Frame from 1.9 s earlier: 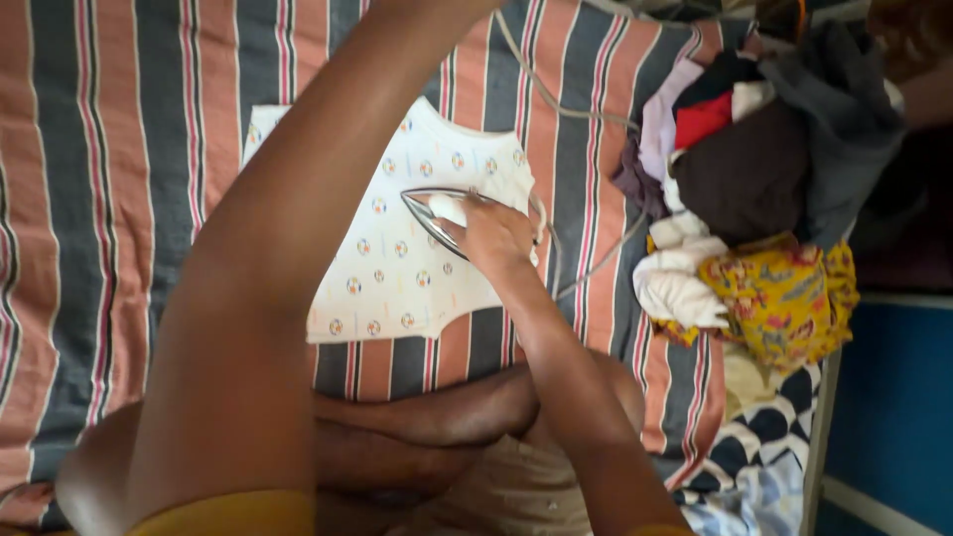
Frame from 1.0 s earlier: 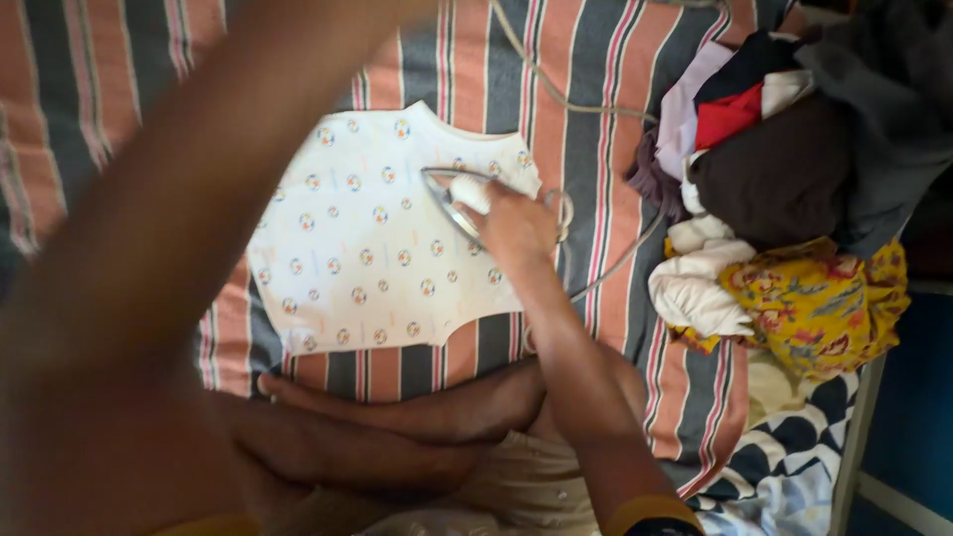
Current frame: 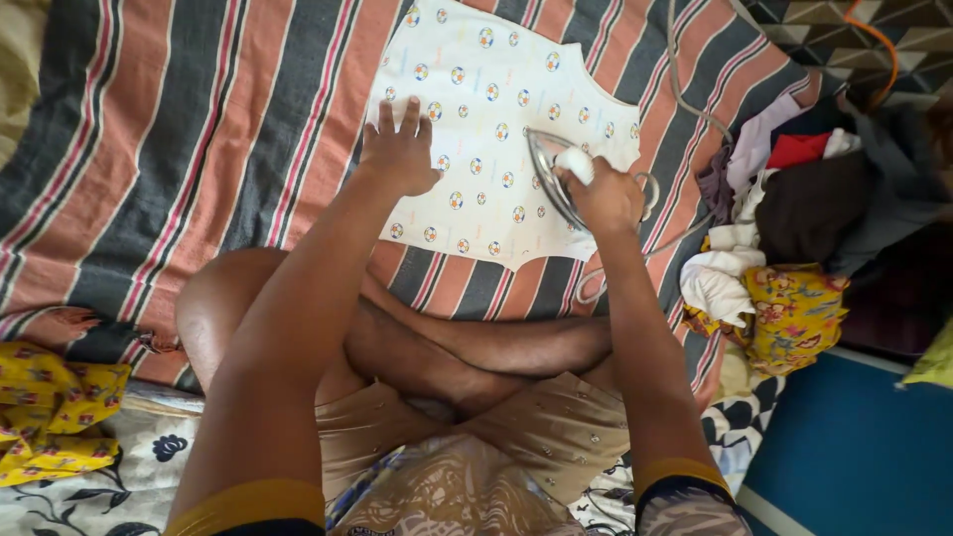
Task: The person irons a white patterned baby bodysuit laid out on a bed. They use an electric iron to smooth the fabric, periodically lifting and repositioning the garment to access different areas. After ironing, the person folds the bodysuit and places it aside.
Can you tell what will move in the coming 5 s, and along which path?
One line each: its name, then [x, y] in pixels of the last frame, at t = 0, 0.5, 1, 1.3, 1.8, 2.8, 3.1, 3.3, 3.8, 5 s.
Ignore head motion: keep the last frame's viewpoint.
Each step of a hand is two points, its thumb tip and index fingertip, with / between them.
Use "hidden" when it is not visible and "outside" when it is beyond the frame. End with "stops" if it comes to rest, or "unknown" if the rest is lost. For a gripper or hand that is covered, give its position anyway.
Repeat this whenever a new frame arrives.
white and chrome electric iron: [566, 177] [541, 155] [534, 137] [592, 188] [743, 150] [694, 189] [692, 192] stops
white patterned baby bodysuit: [491, 137] [491, 137] [491, 137] [491, 137] [491, 137] [491, 137] [491, 137] [491, 137] [491, 137] [515, 87]
left hand: [439, 175]/[423, 117] [440, 176]/[423, 116] [445, 171]/[423, 113] [445, 163]/[419, 106] [435, 166]/[412, 107] [431, 166]/[412, 109] [432, 163]/[411, 107] [431, 164]/[411, 109] [430, 169]/[409, 112] [462, 26]/outside
right hand: [560, 173]/[594, 176] [533, 142]/[567, 151] [524, 122]/[558, 133] [589, 176]/[616, 185] [768, 160]/[766, 150] [709, 192]/[690, 200] [700, 198]/[697, 205] [694, 196]/[700, 203] [649, 220]/[663, 218] [597, 138]/[603, 134]

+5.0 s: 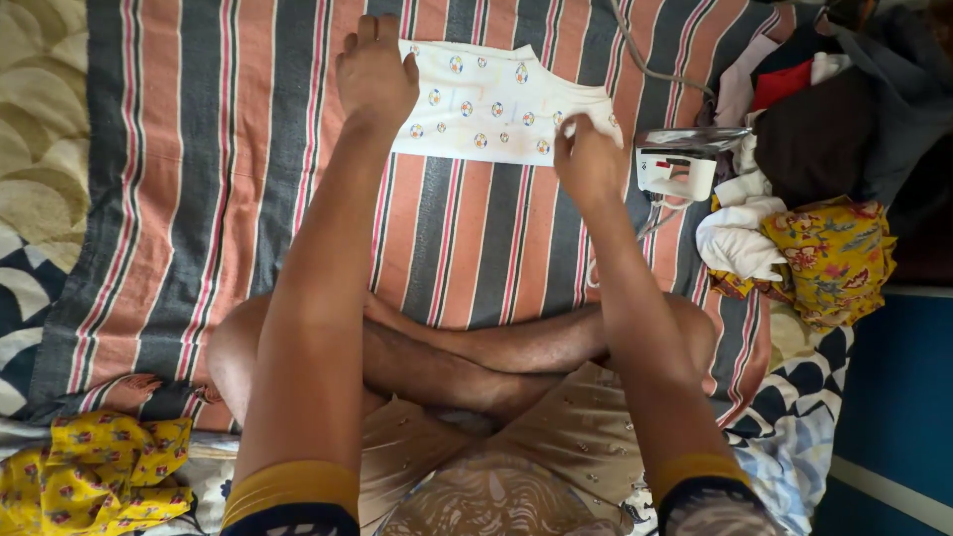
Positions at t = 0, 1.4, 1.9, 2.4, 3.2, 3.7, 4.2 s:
white patterned baby bodysuit: [479, 104] [444, 167] [461, 211] [677, 289] [786, 184] stops
yellow garment with small flower print: [98, 473] [98, 473] [98, 473] [98, 473] [98, 473] [57, 491] [84, 466]
left hand: [407, 65]/[388, 25] [407, 181]/[376, 180] [459, 225]/[454, 206] [614, 330]/[612, 294] [202, 364]/[177, 357] [121, 474]/[119, 488] [159, 385]/[131, 368]
right hand: [565, 136]/[571, 130] [497, 273]/[512, 238] [508, 295]/[547, 234] [713, 330]/[726, 313] [600, 266]/[630, 237] [548, 283]/[564, 256] [525, 300]/[534, 270]

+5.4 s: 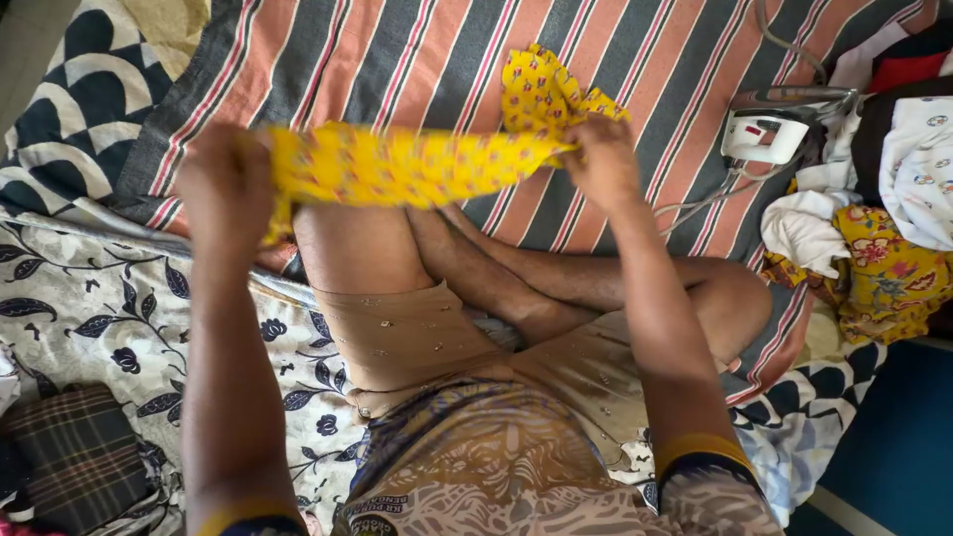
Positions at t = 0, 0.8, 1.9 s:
yellow garment with small flower print: [432, 161] [417, 113] [600, 122]
left hand: [248, 136]/[246, 146] [521, 219]/[531, 153] [178, 18]/[182, 36]
right hand: [562, 154]/[570, 136] [562, 193]/[568, 176] [821, 151]/[827, 164]

